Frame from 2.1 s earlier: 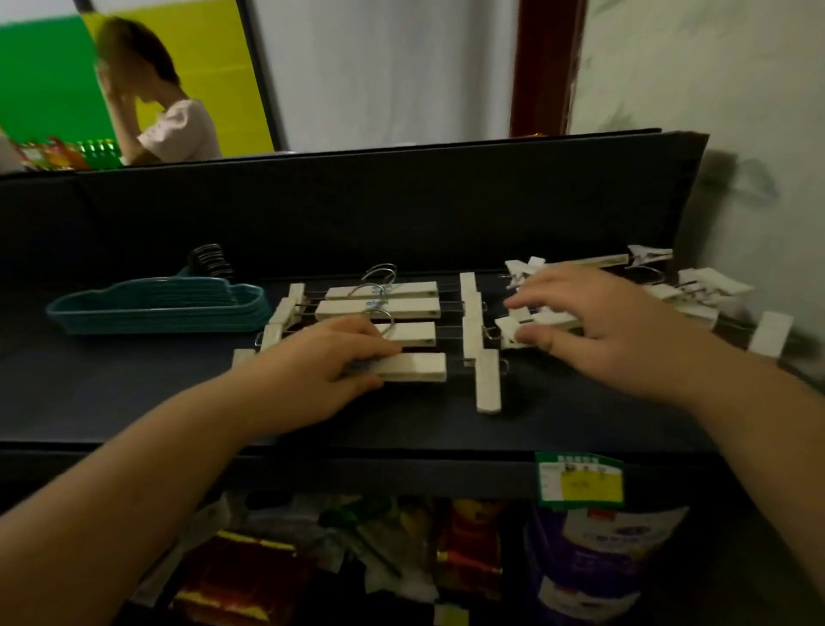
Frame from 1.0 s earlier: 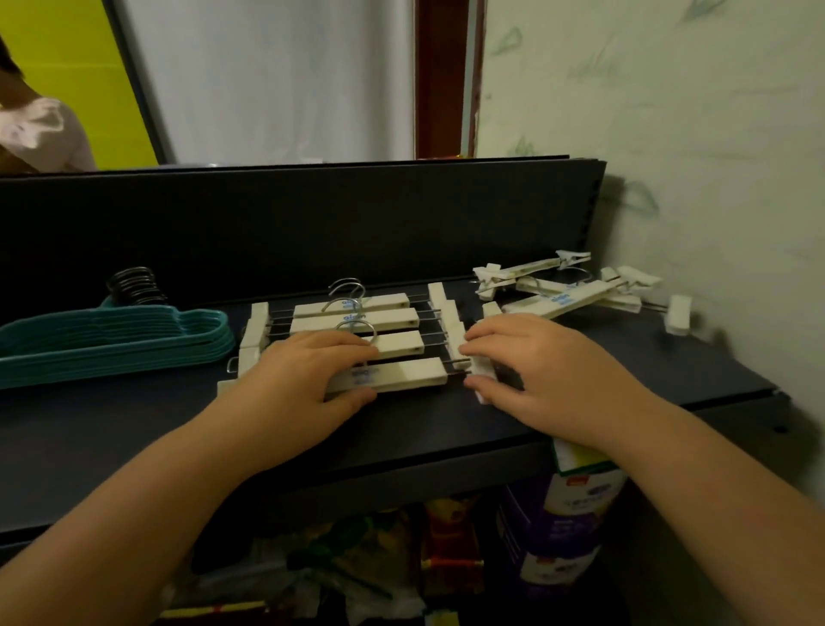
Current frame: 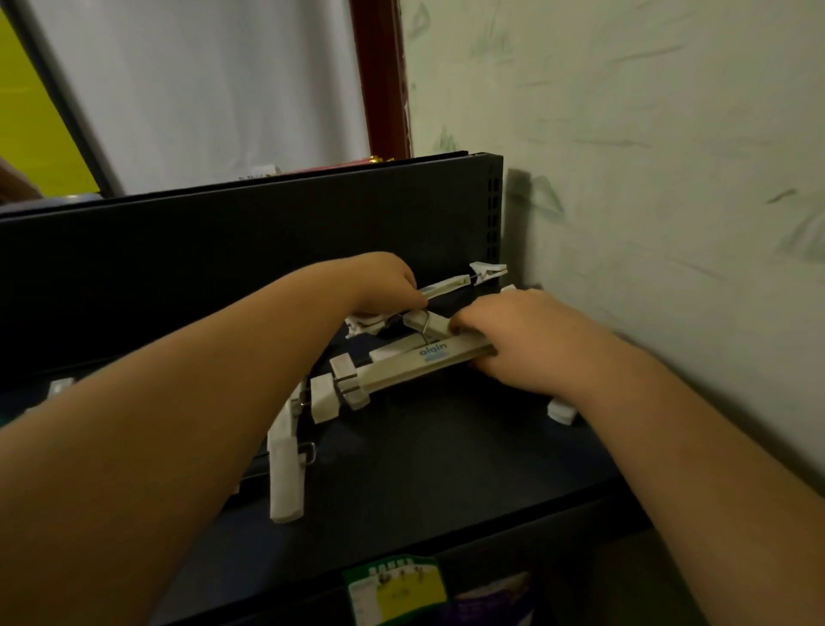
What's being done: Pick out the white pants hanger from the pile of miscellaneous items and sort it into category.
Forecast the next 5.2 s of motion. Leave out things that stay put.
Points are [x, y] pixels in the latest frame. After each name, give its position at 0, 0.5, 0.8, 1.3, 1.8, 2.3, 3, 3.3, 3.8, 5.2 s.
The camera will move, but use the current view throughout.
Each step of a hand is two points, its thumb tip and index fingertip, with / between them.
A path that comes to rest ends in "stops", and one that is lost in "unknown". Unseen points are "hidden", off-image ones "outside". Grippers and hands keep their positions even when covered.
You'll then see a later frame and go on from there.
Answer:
white pants hanger with clips: [419, 296] [378, 236] [251, 242] [135, 392] [142, 391] stops
white pants hanger with clips: [432, 355] [445, 350] [453, 304] [305, 307] [161, 347] [159, 374] [175, 334] [207, 319] [279, 315] [433, 344]
white pants hanger with clips: [449, 328] [453, 328] [454, 290] [296, 299] [163, 328] [193, 366] stops
white pants hanger with clips: [410, 345] [410, 345] [410, 345] [410, 345] [410, 345] [410, 345] [413, 320] [414, 319] [417, 318] [423, 314]
left hand: [429, 303]/[419, 304] [383, 240]/[387, 235] [254, 248]/[260, 238] [141, 390]/[151, 381] outside [162, 379]/[179, 341] [176, 348]/[195, 300] [215, 333]/[235, 284] [286, 322]/[308, 273] [430, 357]/[458, 327]
right hand: [464, 360]/[445, 333] [477, 356]/[448, 329] [481, 327]/[450, 287] [325, 335]/[302, 300] [190, 357]/[183, 344] [326, 326]/[317, 291] [424, 322]/[417, 314] [425, 324]/[417, 304] [453, 314]/[443, 300] [481, 340]/[461, 323]

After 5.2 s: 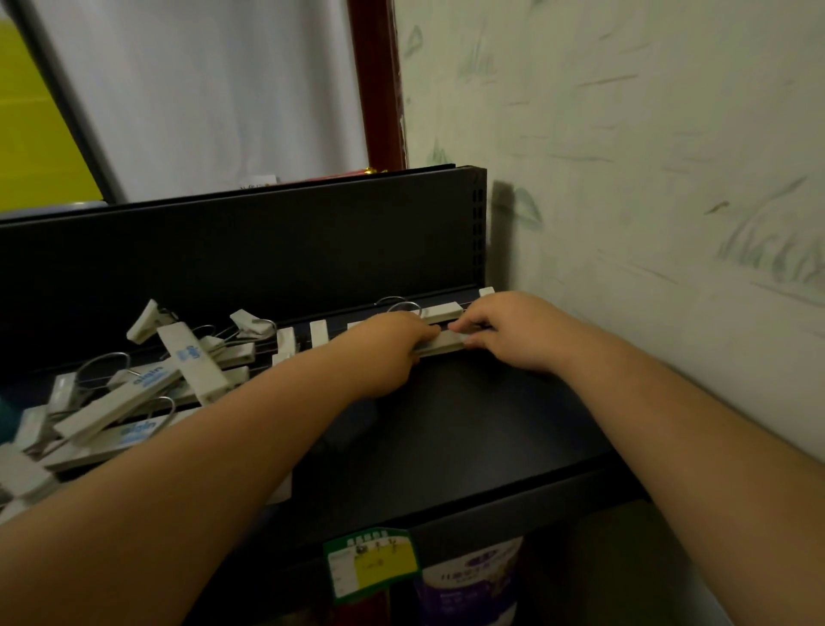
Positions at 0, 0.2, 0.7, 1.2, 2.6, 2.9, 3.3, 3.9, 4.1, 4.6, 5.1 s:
white pants hanger with clips: [144, 385] [144, 385] [144, 385] [144, 385] [137, 338] [321, 325] [450, 360] [421, 369] stops
white pants hanger with clips: [191, 358] [191, 358] [191, 358] [191, 358] [246, 271] [394, 243] [500, 254] [500, 272] [495, 281] [432, 389] [452, 409]
left hand: [413, 355]/[441, 327] [408, 356]/[431, 322] [404, 348]/[424, 315] [356, 328]/[362, 272] [119, 356]/[132, 348] [305, 339]/[312, 333] [424, 372]/[432, 348] [388, 385]/[398, 358] [389, 389]/[396, 354] [335, 403]/[326, 331] [359, 421]/[383, 408]
right hand: [462, 340]/[444, 324] [462, 339]/[444, 322] [447, 331]/[447, 328] [403, 339]/[391, 310] [245, 286]/[239, 259] [399, 259]/[388, 226] [509, 270]/[498, 239] [509, 285]/[496, 255] [503, 296]/[489, 265] [452, 398]/[417, 365] [471, 418]/[437, 389]

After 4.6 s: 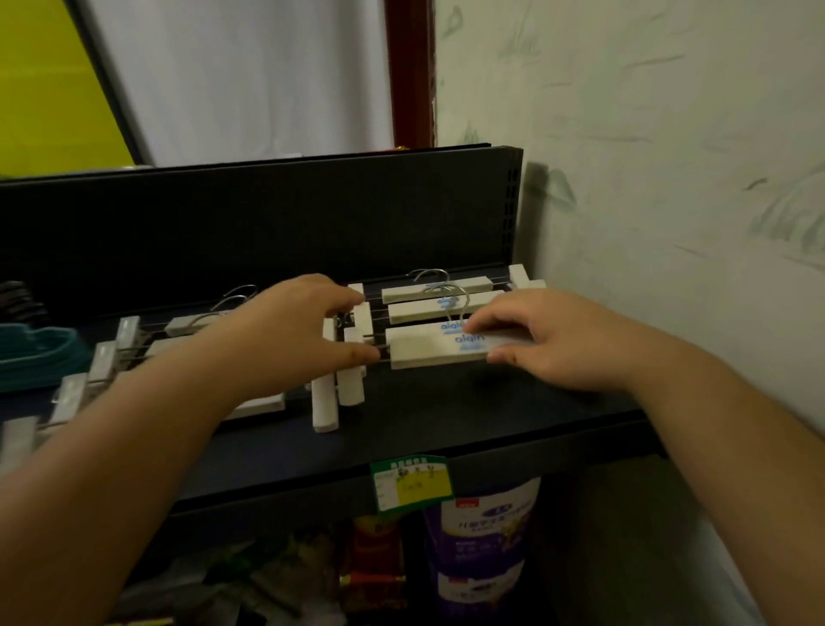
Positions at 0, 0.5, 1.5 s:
white pants hanger with clips: [467, 346] [482, 364] [475, 363]
left hand: [381, 349]/[372, 287] [399, 370]/[420, 360] [396, 353]/[398, 329]
right hand: [485, 354]/[454, 323] [501, 374]/[470, 347] [484, 364]/[458, 327]

